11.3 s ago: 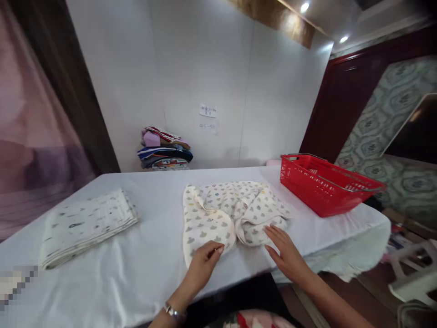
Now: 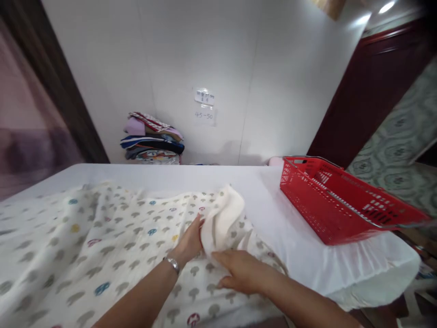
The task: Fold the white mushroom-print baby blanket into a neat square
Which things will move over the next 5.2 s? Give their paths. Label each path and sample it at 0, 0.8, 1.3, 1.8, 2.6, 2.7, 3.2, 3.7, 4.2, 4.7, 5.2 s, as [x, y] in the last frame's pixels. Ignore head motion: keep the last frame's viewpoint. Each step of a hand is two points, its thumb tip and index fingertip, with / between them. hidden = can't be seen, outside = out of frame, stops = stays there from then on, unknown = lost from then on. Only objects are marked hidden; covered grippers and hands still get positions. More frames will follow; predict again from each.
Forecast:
white mushroom-print baby blanket: [140, 255] [150, 266] [150, 265] [143, 267] [140, 270] [139, 270] [137, 258] [140, 253] [139, 257] [141, 261] [164, 245]
left hand: [202, 215]/[213, 218] [201, 233]/[202, 222] [191, 217]/[194, 218] [191, 229]/[193, 234] [193, 242]/[201, 239] [197, 238]/[207, 234] [214, 212]/[216, 200] [216, 217]/[217, 211] [208, 215]/[211, 213] [206, 210]/[207, 213] [207, 209]/[205, 212]
right hand: [225, 273]/[219, 258] [189, 225]/[192, 218] [204, 224]/[198, 223] [200, 229]/[194, 231] [197, 248]/[190, 229] [206, 241]/[197, 227] [277, 208]/[271, 202] [292, 211]/[290, 210] [299, 214]/[293, 212] [306, 214]/[301, 213] [305, 209]/[297, 206]

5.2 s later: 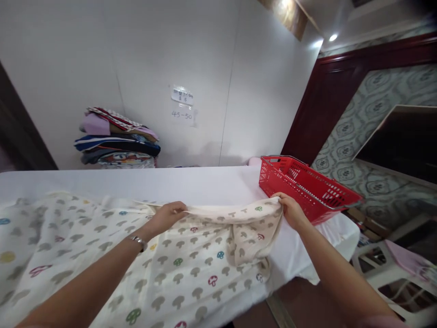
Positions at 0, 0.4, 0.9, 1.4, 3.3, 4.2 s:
white mushroom-print baby blanket: [140, 257] [151, 260] [142, 270] [133, 273] [147, 289] [153, 243]
left hand: [188, 213]/[187, 216] [181, 211]/[180, 214] [181, 220]/[182, 220] [178, 228]/[180, 222] [123, 213]/[123, 208] [91, 207]/[73, 216]
right hand: [279, 202]/[273, 200] [274, 204]/[271, 203] [285, 188]/[285, 187] [288, 191]/[287, 190] [292, 188]/[293, 185] [258, 199]/[263, 199]

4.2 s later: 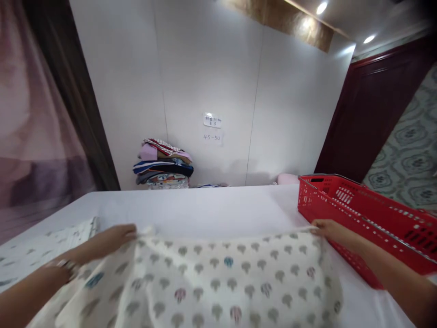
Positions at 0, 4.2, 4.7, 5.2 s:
white mushroom-print baby blanket: [195, 281] [231, 242] [227, 251] [201, 252]
left hand: [145, 231]/[131, 239] [211, 319]/[215, 282] [118, 281]/[104, 284] [105, 290]/[110, 273]

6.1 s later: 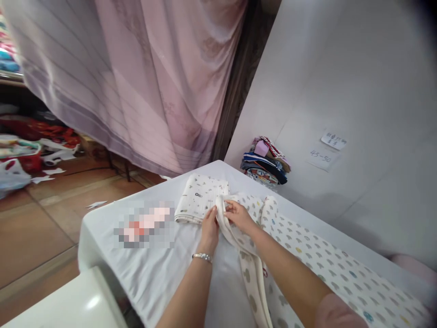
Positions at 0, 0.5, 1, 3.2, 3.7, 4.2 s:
white mushroom-print baby blanket: [314, 266] [307, 262] [304, 259] [307, 279] outside outside
left hand: [218, 206]/[220, 206] [214, 210]/[215, 209] [209, 207]/[214, 209] [209, 212]/[211, 207] outside outside
right hand: [223, 215]/[221, 204] [220, 210]/[219, 209] [215, 213]/[213, 213] [284, 229]/[284, 230] [309, 268]/[306, 268] [309, 276]/[310, 278]

